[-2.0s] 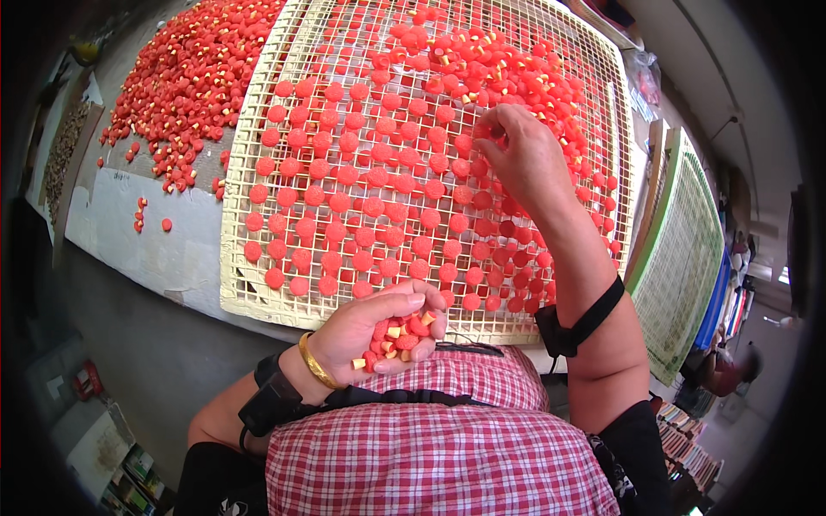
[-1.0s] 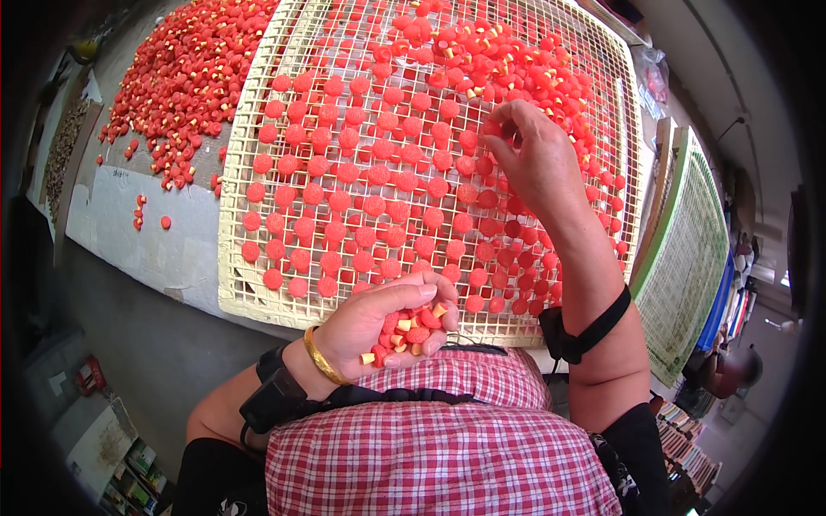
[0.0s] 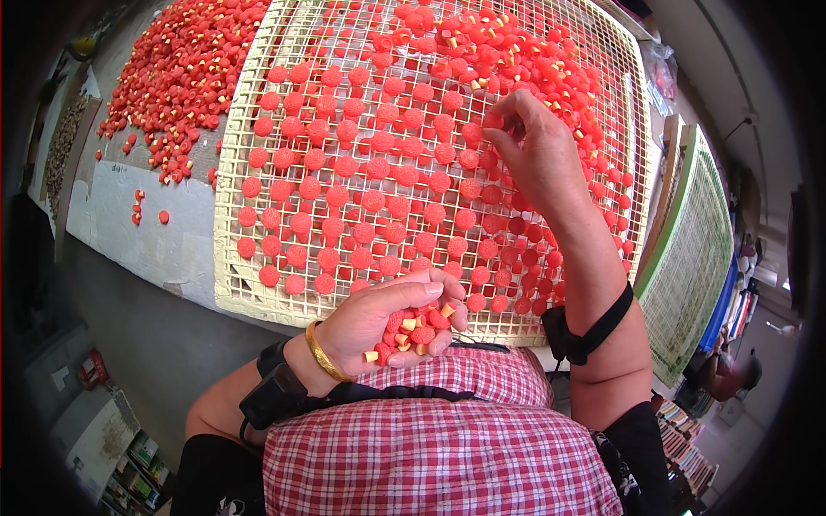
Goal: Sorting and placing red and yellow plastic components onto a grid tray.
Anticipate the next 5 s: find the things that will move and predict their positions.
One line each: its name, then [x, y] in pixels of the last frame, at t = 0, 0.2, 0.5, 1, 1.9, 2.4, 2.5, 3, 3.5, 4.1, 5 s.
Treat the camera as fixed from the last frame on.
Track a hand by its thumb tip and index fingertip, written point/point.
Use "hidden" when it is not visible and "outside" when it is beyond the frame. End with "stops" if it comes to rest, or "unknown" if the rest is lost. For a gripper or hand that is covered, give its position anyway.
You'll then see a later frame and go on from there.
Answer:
handful of red and yellow plastic pieces: [410, 332] [410, 330] [412, 330] [413, 332] [410, 323] [414, 315] [415, 315] [410, 310] [412, 305] [413, 308] [409, 296]
red mushroom-shaped plastic piece: hidden hidden hidden hidden hidden hidden hidden hidden [433, 260] [436, 256] [450, 202]
left hand: [431, 280]/[454, 295] [430, 279]/[454, 295] [432, 281]/[457, 293] [436, 283]/[464, 294] [399, 233]/[461, 285] [403, 222]/[467, 252] [406, 226]/[468, 257] [401, 224]/[465, 244] [416, 238]/[456, 258] [412, 228]/[462, 267] [405, 230]/[453, 245]
right hand: [492, 133]/[503, 117] [492, 133]/[504, 117] [493, 135]/[500, 117] [498, 134]/[502, 112] [441, 288]/[433, 259] [437, 286]/[439, 260] [438, 286]/[440, 258] [451, 271]/[444, 253] [443, 252]/[440, 238] [434, 271]/[425, 250] [453, 220]/[445, 186]

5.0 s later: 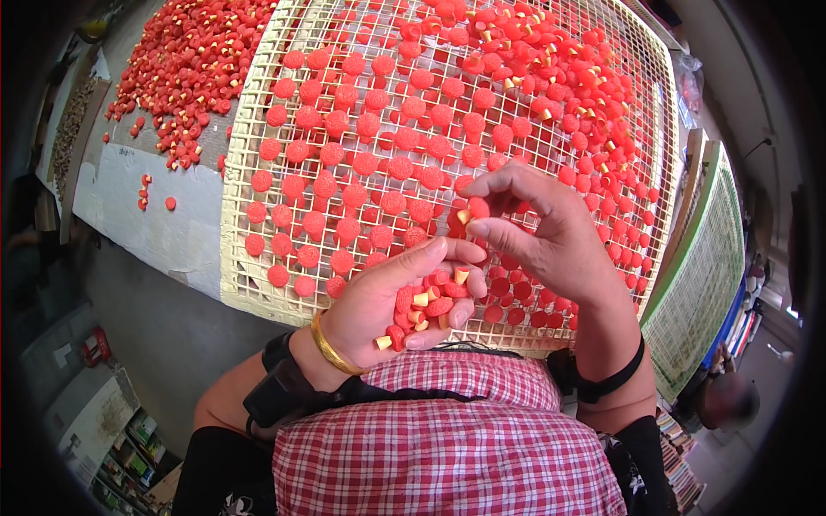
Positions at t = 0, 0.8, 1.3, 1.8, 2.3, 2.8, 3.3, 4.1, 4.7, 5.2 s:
handful of red and yellow plastic pieces: [426, 306] [423, 297] [428, 301] [431, 300] [430, 306] [468, 286] [464, 264] [423, 330] [453, 364] [441, 371]
red mushroom-shaped plastic piece: [475, 209] [491, 185] [492, 180] [490, 180] [533, 161] [535, 219] [533, 279] [630, 259] [658, 229] [648, 239]
left hand: [426, 236]/[475, 255] [422, 230]/[474, 246] [436, 236]/[481, 257] [436, 235]/[484, 257] [447, 254]/[484, 265] [491, 235]/[514, 229] [461, 214]/[480, 211] [417, 282]/[451, 274] [468, 310]/[506, 330] [464, 330]/[491, 338]
right hand: [477, 228]/[471, 191] [488, 205]/[487, 167] [491, 198]/[493, 164] [489, 195]/[490, 164] [527, 178]/[535, 152] [577, 169]/[577, 147] [543, 301]/[542, 251] [624, 263]/[632, 252] [653, 235]/[660, 222] [644, 244]/[651, 234]

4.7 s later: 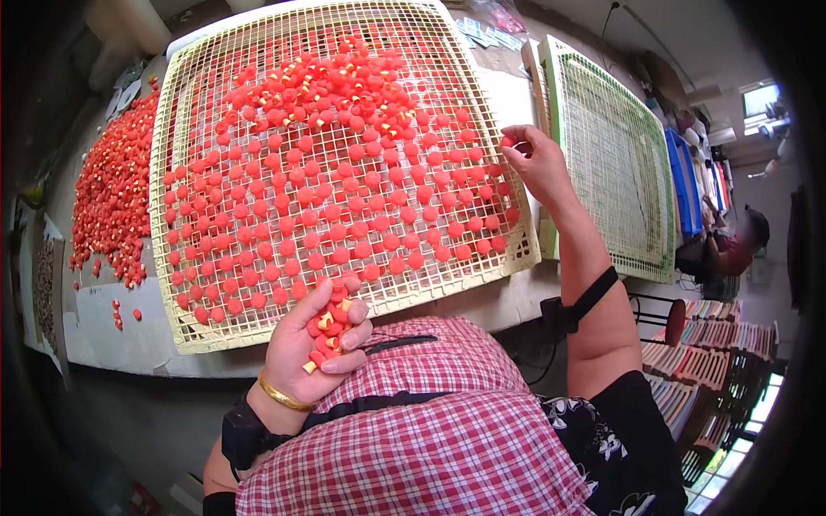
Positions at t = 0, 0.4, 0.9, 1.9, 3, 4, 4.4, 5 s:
handful of red and yellow plastic pieces: [329, 328] [326, 339] [347, 348] [489, 303] [449, 244] [441, 237] [456, 241] [452, 240]
red mushroom-shaped plastic piece: [507, 142] [506, 156] [489, 146] [478, 146] stops
red mushroom-shaped plastic piece: hidden hidden hidden hidden [468, 135] [461, 120] stops
red mushroom-shaped plastic piece: hidden hidden hidden hidden hidden hidden [472, 199] [477, 121]
left hand: [320, 281]/[355, 282] [324, 297]/[351, 296] [337, 308]/[365, 297] [509, 249]/[516, 255] [458, 213]/[461, 206] [439, 192]/[454, 192] [452, 197]/[467, 194] [444, 200]/[468, 200]
right hand: [505, 149]/[506, 136] [504, 163]/[506, 150] [492, 153]/[490, 142] [515, 271]/[511, 252] [467, 149]/[468, 139] [468, 213]/[472, 191] [478, 209]/[477, 185] [477, 130]/[474, 118]

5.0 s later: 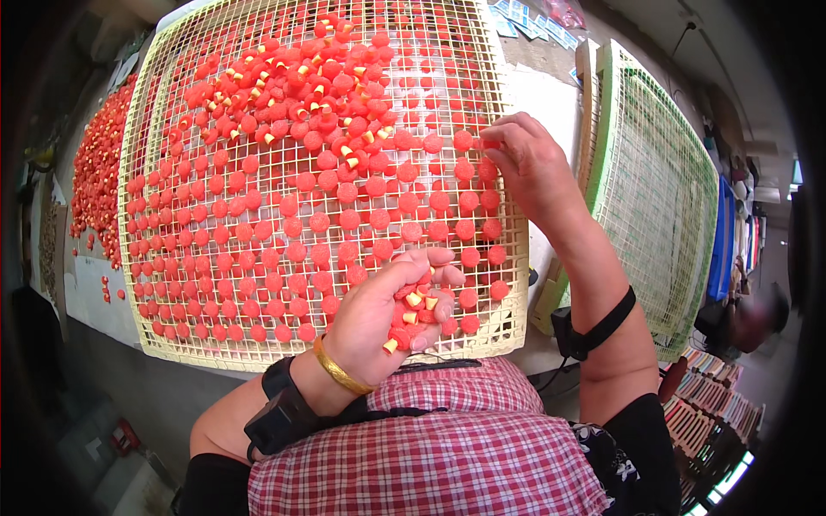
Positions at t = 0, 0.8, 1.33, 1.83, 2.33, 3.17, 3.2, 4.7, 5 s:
handful of red and yellow plastic pieces: [412, 311] [415, 326] [391, 280] [406, 288] [415, 286] [406, 271] [407, 271] [403, 248] [402, 257]
red mushroom-shaped plastic piece: hidden hidden [502, 111] [462, 121] stops
red mushroom-shaped plastic piece: hidden hidden hidden hidden [449, 231] [481, 92] stops
left hand: [413, 256]/[447, 259] [452, 250]/[462, 280] [379, 211]/[424, 208] [407, 218]/[438, 229] [414, 204]/[455, 231] [408, 208]/[438, 207] [408, 205]/[439, 207] [417, 195]/[431, 184] [416, 193]/[430, 205]
right hand: [490, 153]/[488, 135] [463, 293]/[461, 266] [502, 122]/[501, 104] [498, 120]/[499, 102] [455, 249]/[434, 229] [484, 99]/[488, 86] [487, 99]/[490, 84] [473, 121]/[468, 101] [436, 240]/[434, 199]

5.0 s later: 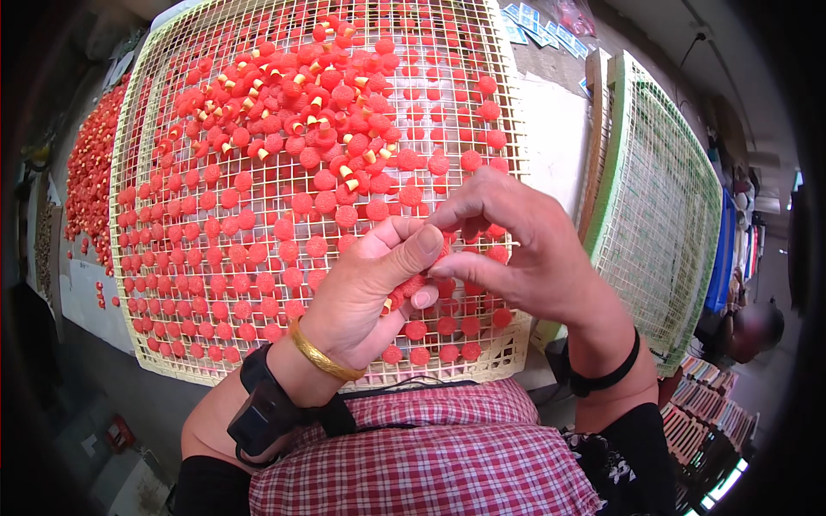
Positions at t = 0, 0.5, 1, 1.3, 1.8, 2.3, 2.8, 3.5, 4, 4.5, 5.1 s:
handful of red and yellow plastic pieces: [405, 290] [389, 248] [405, 246] [430, 275] [420, 266] [416, 256] [420, 252] [420, 291] [421, 272] stops
red mushroom-shaped plastic piece: [441, 245] [498, 122] [495, 138] stops
red mushroom-shaped plastic piece: hidden hidden hidden [441, 235] [483, 113] [470, 108] [464, 114] stops
left hand: [422, 223]/[436, 232] [371, 220]/[410, 211] [382, 205]/[432, 205] [413, 217]/[464, 245] [424, 262]/[450, 230] [411, 236]/[438, 229] [408, 239]/[434, 225] [409, 254]/[418, 245] [404, 263]/[414, 253] [404, 259]/[416, 250] [401, 257]/[414, 248]
right hand: [441, 272]/[441, 230] [494, 137]/[500, 114] [470, 155]/[467, 123] [445, 248]/[433, 223] [485, 124]/[484, 106] [474, 111]/[473, 99] [476, 120]/[468, 101] [425, 281]/[440, 251] [480, 143]/[485, 131] [489, 128]/[484, 114] [477, 132]/[466, 111]

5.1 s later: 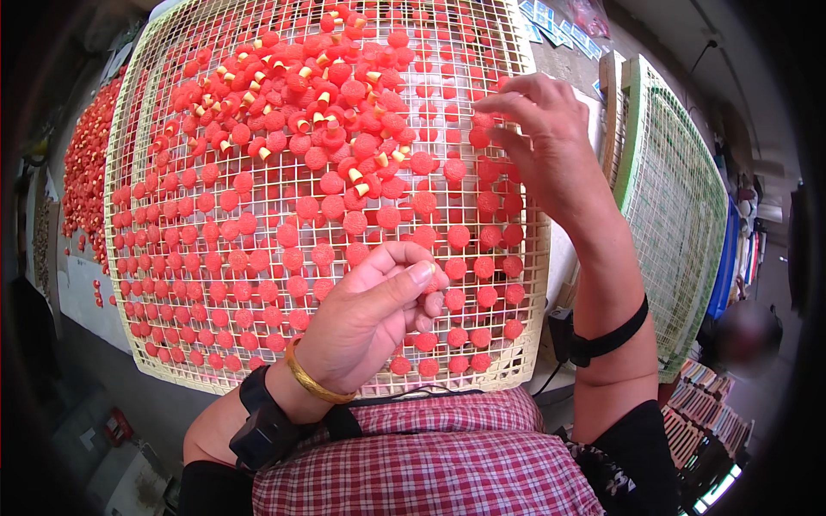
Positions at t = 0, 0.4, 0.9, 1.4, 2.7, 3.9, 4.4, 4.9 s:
handful of red and yellow plastic pieces: [434, 280] [435, 280] [434, 280] [431, 278] [414, 302] [406, 289] stops
red mushroom-shaped plastic piece: hidden hidden hidden hidden [429, 283] [503, 132] [502, 125] [504, 124]
left hand: [415, 268]/[427, 259] [415, 269]/[428, 257] [415, 268]/[428, 258] [414, 269]/[429, 259] [406, 252]/[437, 259] [400, 253]/[414, 253] stops
right hand: [495, 135]/[485, 113] [495, 154]/[491, 133] [501, 129]/[496, 112] [506, 126]/[492, 112] [430, 310]/[419, 278] [502, 154]/[502, 126] [502, 139]/[504, 118] [504, 136]/[505, 117]

